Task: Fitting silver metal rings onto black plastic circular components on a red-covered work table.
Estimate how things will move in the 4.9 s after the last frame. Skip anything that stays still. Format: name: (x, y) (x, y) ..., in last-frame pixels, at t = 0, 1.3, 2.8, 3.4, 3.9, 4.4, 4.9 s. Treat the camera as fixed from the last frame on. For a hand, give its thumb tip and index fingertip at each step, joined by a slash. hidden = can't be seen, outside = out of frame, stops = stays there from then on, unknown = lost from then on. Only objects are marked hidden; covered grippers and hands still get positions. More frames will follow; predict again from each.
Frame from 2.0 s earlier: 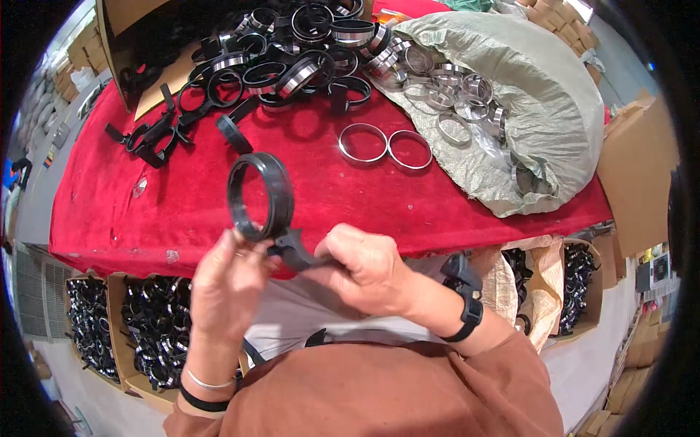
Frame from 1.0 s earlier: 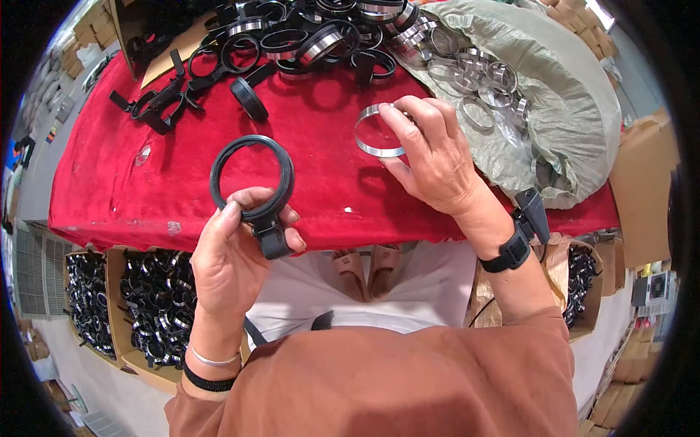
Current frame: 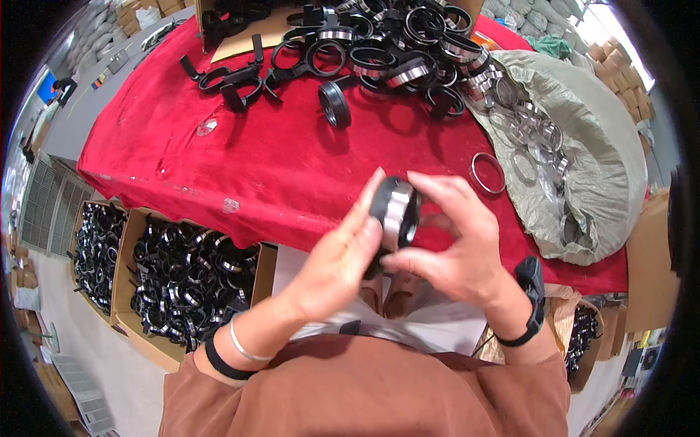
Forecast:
black plastic ring with handle: (334, 105) (323, 106) (444, 168) (435, 187) (419, 220) outside hidden
silver metal ring: (488, 173) (478, 180) (460, 207) (445, 189) (432, 223) outside hidden
left hand: (375, 220)/(377, 174) (308, 120)/(308, 119) (447, 191)/(443, 185) (417, 167)/(423, 144) (415, 220)/(414, 167) (327, 86)/(315, 74) (317, 101)/(308, 84)
right hand: (391, 260)/(413, 180) (485, 204)/(494, 162) (465, 237)/(479, 184) (453, 227)/(469, 150) (419, 263)/(444, 183) outside (489, 115)/(482, 109)

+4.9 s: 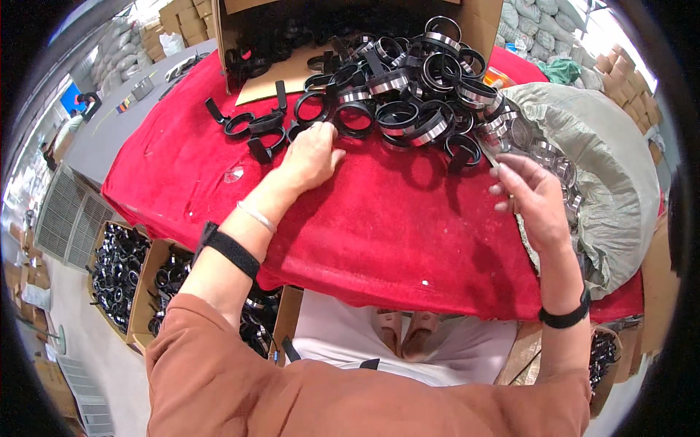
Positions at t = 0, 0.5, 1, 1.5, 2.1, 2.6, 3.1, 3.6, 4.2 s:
black plastic ring with handle: (353, 119) (343, 122) (363, 176) (429, 228) (425, 277) (428, 275) (422, 290) (443, 34) hidden
silver metal ring: (539, 208) (539, 208) (534, 206) (505, 257) (499, 251) (439, 271) (429, 289) (447, 31) hidden
black plastic ring with handle: (312, 108) (312, 108) (312, 108) (312, 108) (312, 108) (312, 108) (312, 108) (318, 106) (333, 166)
left hand: (338, 151)/(329, 133) (325, 140)/(309, 129) (337, 166)/(322, 164) (390, 229)/(392, 235) (380, 254)/(410, 257) (409, 266)/(423, 244) (413, 291)/(422, 252) (319, 121)/(295, 114) (317, 186)/(306, 163)
right hand: (501, 168)/(495, 159) (534, 237)/(536, 229) (521, 205)/(549, 189) (506, 272)/(503, 219) (489, 257)/(514, 249) (449, 299)/(450, 239) (438, 323)/(437, 261) (455, 15)/(450, 33) (509, 179)/(520, 161)

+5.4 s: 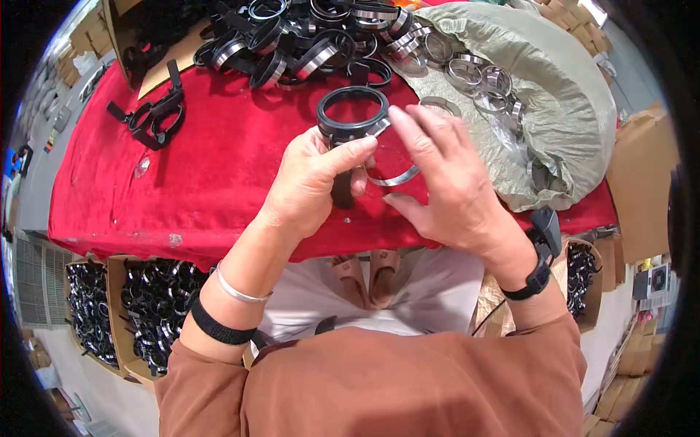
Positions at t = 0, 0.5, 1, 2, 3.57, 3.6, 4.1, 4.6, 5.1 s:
black plastic ring with handle: (352, 114) (350, 140) (362, 187) hidden hidden hidden hidden hidden hidden
silver metal ring: (392, 153) (381, 140) (366, 187) hidden hidden hidden hidden hidden hidden
black plastic ring with handle: (165, 122) (165, 122) (165, 122) (154, 127) (333, 117) (336, 117) (326, 126) (314, 126) (335, 162)
silver metal ring: (440, 109) (440, 109) (440, 109) (440, 109) (367, 146) (370, 146) (384, 161) (386, 147) (361, 158)
left hand: (370, 140)/(367, 141) (325, 150)/(328, 113) (341, 221)/(327, 143) (151, 131)/(153, 135) (329, 113)/(343, 122) (328, 112)/(342, 122) (337, 133)/(346, 137) (314, 119)/(343, 129) (317, 149)/(361, 160)
right hand: (404, 187)/(400, 108) (387, 185)/(398, 100) (371, 243)/(374, 134) (432, 39)/(455, 35) (376, 183)/(367, 98) (375, 182)/(369, 97) (411, 196)/(379, 112) (383, 185)/(392, 101) (373, 198)/(347, 110)

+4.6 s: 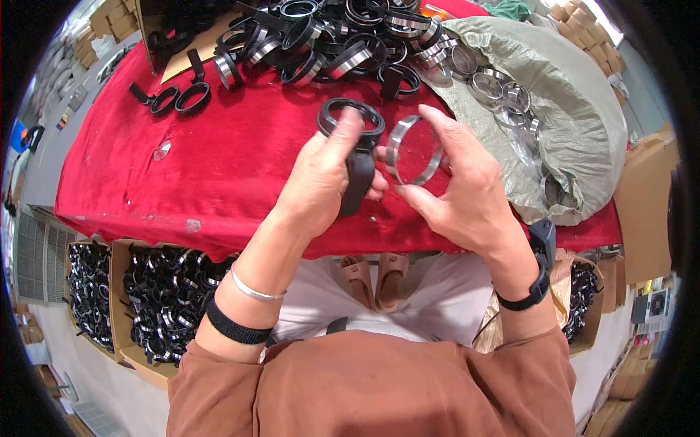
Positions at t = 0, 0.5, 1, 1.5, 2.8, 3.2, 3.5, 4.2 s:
black plastic ring with handle: (350, 123) (366, 160) (358, 174) (291, 88) hidden hidden hidden hidden
silver metal ring: (415, 151) (391, 159) (388, 176) (350, 92) hidden hidden hidden hidden
black plastic ring with handle: (165, 101) (165, 101) (165, 101) (165, 101) (355, 157) (354, 201) (325, 203) (309, 192)
black plastic ring with handle: (194, 97) (194, 97) (194, 97) (194, 97) (282, 125) (278, 120) stops
silver metal ring: hidden hidden (456, 152) (456, 152) (456, 152) (456, 152) (456, 152) (432, 143)
left hand: (350, 116)/(375, 130) (353, 146)/(390, 161) (379, 187)/(368, 150) (206, 113)/(201, 99) (288, 155)/(300, 110) (345, 233)/(371, 218) (330, 237)/(344, 226) (321, 232)/(326, 217)
right hand: (411, 186)/(427, 107) (402, 198)/(385, 111) (391, 224)/(386, 127) (334, 89)/(341, 79) (373, 184)/(375, 178) (418, 209)/(404, 213) (443, 166)/(475, 139) (434, 165)/(445, 119)

